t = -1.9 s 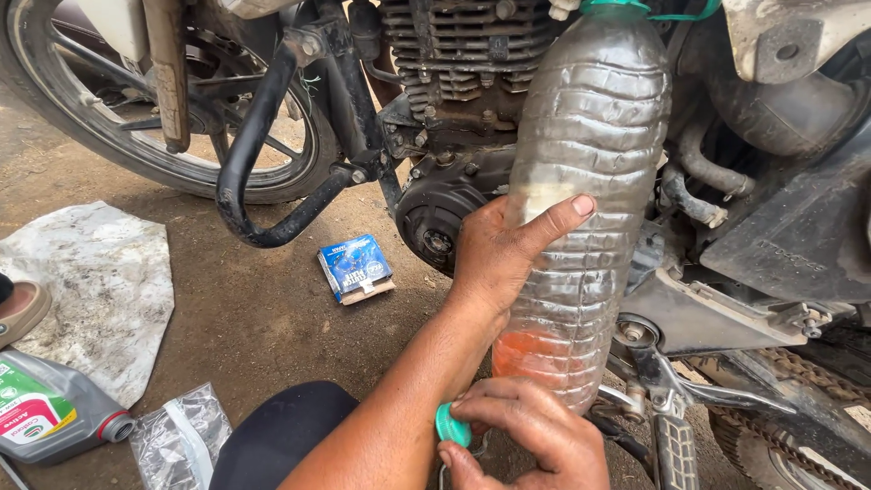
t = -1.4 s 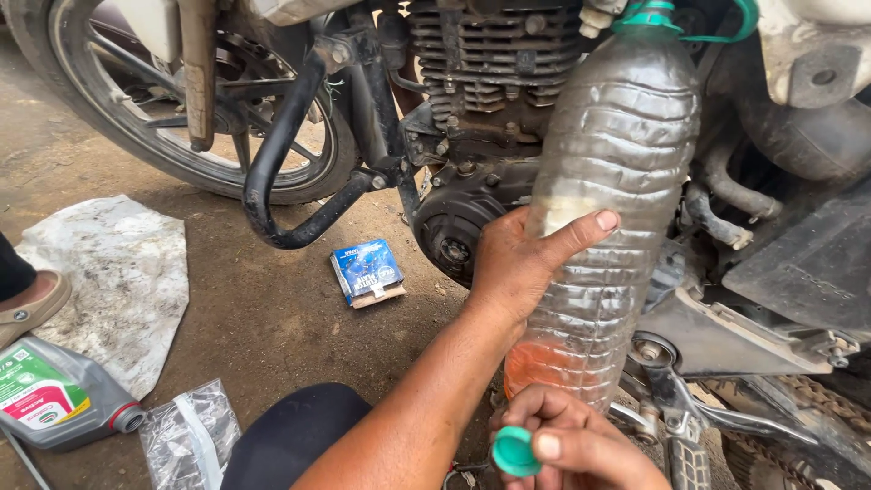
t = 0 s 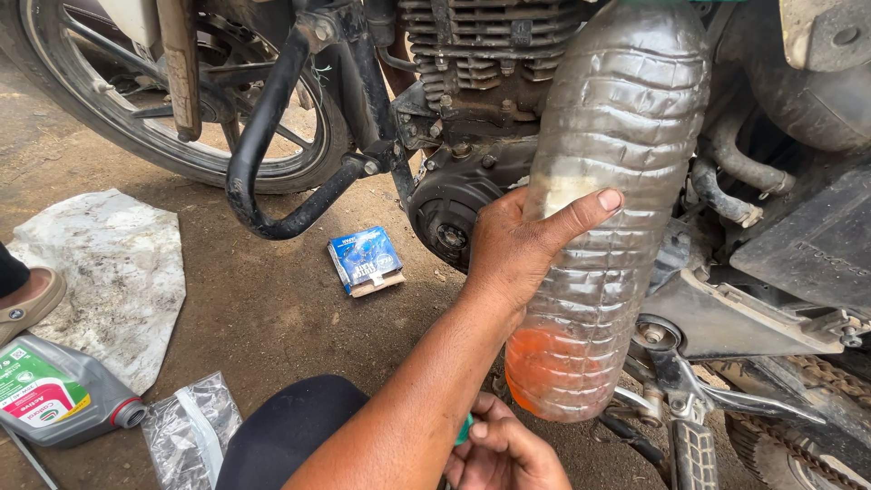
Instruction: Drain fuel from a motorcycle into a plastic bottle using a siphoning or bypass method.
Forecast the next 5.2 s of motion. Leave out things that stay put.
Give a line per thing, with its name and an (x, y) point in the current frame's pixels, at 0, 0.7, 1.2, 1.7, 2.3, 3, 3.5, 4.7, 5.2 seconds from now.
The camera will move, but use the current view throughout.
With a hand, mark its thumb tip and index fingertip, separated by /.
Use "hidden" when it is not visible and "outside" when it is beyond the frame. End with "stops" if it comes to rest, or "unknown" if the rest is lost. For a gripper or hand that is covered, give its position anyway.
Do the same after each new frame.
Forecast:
green bottle cap: (464, 429) (483, 355) (381, 476) (477, 360) (429, 344) (438, 482) (599, 373) (685, 245) (682, 241)
right hand: (488, 425)/(460, 402) (483, 376)/(490, 330) (383, 478)/(385, 441) (504, 363)/(483, 331) (467, 379)/(425, 324) outside/(435, 473) (620, 392)/(601, 346) (693, 256)/(711, 246) (698, 255)/(706, 233)

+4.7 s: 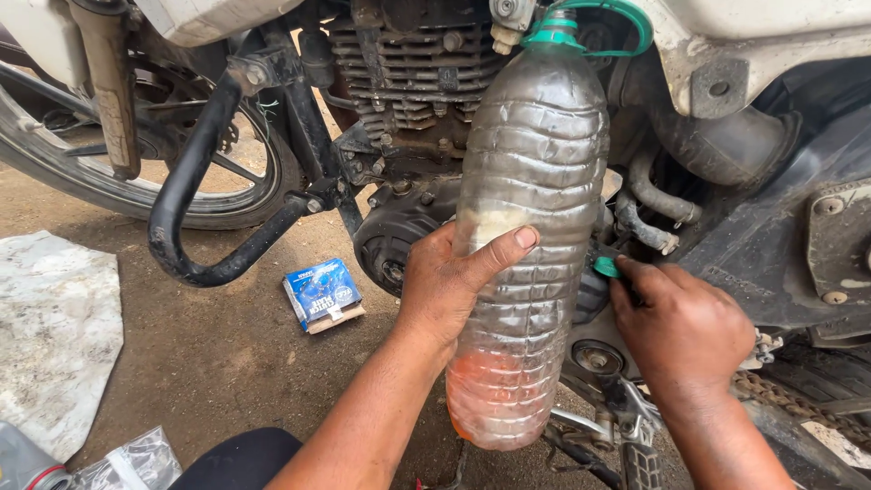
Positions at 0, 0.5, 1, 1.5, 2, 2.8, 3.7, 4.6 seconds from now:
right hand: (613, 276)/(627, 265) (614, 275)/(621, 254) (536, 307)/(591, 206) (514, 325)/(585, 205) (517, 320)/(585, 203) (512, 310)/(582, 200) (514, 310)/(585, 201) (495, 300)/(632, 206)

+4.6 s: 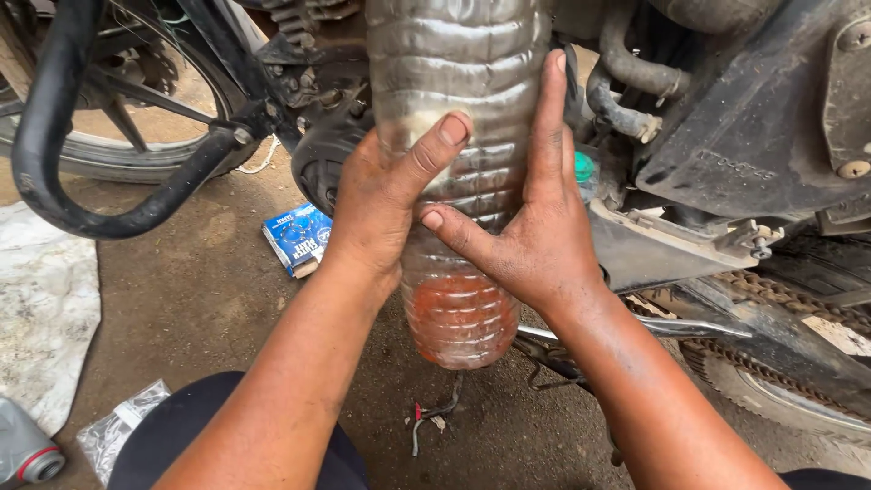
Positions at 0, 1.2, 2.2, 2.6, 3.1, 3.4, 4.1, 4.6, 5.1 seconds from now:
large clear ribbed plastic bottle: (460, 143) (441, 122) (435, 121) (437, 121) (436, 121) (435, 112) (439, 122) stops
left hand: (457, 127)/(452, 116) (443, 118)/(429, 111) (376, 84)/(418, 88) (370, 80)/(419, 90) (367, 62)/(417, 92) (368, 54)/(419, 89) (379, 68)/(431, 95) stops
right hand: (422, 217)/(574, 69) (411, 50)/outside (406, 197)/(536, 28) (408, 191)/(526, 24) (397, 181)/(536, 0) (394, 176)/outside (392, 181)/outside stops

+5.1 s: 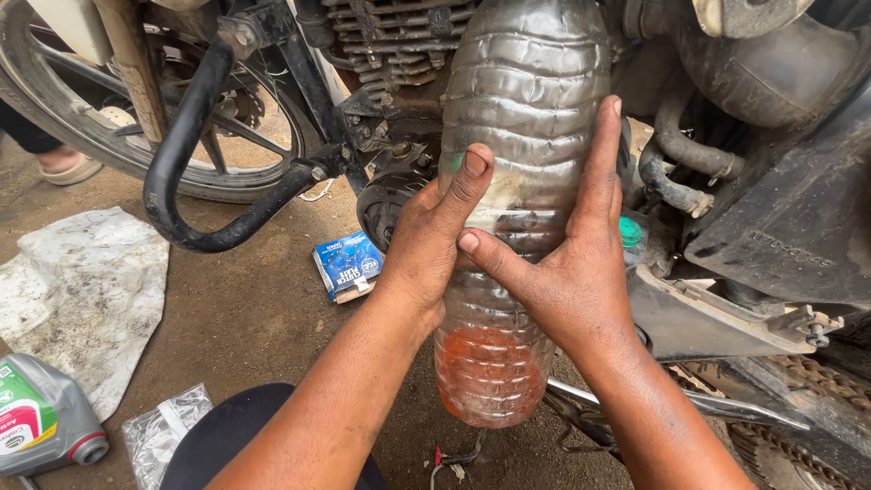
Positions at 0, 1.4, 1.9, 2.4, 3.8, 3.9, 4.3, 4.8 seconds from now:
large clear ribbed plastic bottle: (514, 197) (511, 204) (497, 242) (495, 247) (523, 185) stops
left hand: (472, 157)/(503, 170) (467, 177)/(500, 169) (464, 195)/(481, 198) (468, 188)/(486, 189) (481, 138)/(510, 164) stops
right hand: (459, 244)/(628, 106) (474, 239)/(602, 140) unknown

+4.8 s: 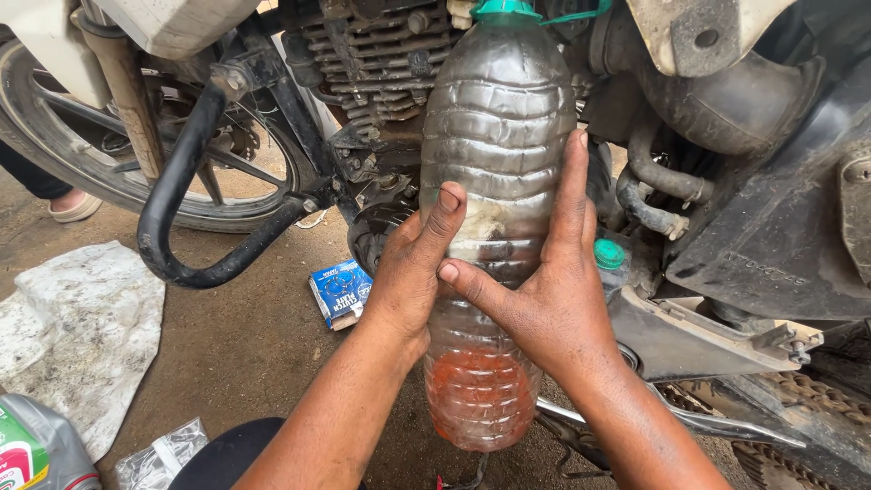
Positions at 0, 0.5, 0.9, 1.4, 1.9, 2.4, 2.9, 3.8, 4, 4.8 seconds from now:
left hand: (447, 189)/(482, 199) (447, 191)/(478, 200) (444, 193)/(485, 203) (407, 185)/(493, 198) (434, 187)/(464, 189) (423, 191)/(466, 196) (460, 194)/(455, 193) (430, 182)/(475, 189) (434, 186)/(473, 187) (450, 219)/(473, 207)
right hand: (442, 276)/(595, 138) (442, 273)/(595, 133) (441, 273)/(594, 135) (430, 295)/(588, 127) (458, 261)/(594, 114) (451, 265)/(591, 113) (471, 253)/(592, 121) (455, 266)/(590, 119) (460, 271)/(591, 122) (534, 232)/(588, 161)

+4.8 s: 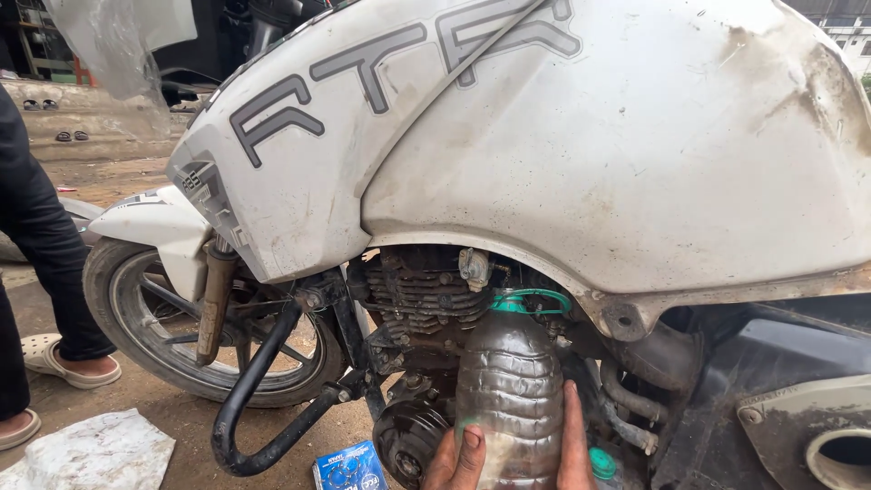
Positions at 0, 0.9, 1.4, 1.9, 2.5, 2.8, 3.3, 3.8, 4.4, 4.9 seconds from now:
large clear ribbed plastic bottle: (509, 429) (506, 435) (507, 447) stops
left hand: (469, 427)/(486, 413) (467, 401)/(490, 397) (467, 409)/(494, 400) (465, 413)/(492, 408) (466, 414)/(495, 411) (465, 417)/(497, 410) stops
right hand: (535, 443)/(574, 386) (485, 470)/(569, 367) (480, 464)/(568, 368) (481, 469)/(570, 373) (482, 474)/(572, 377) stops

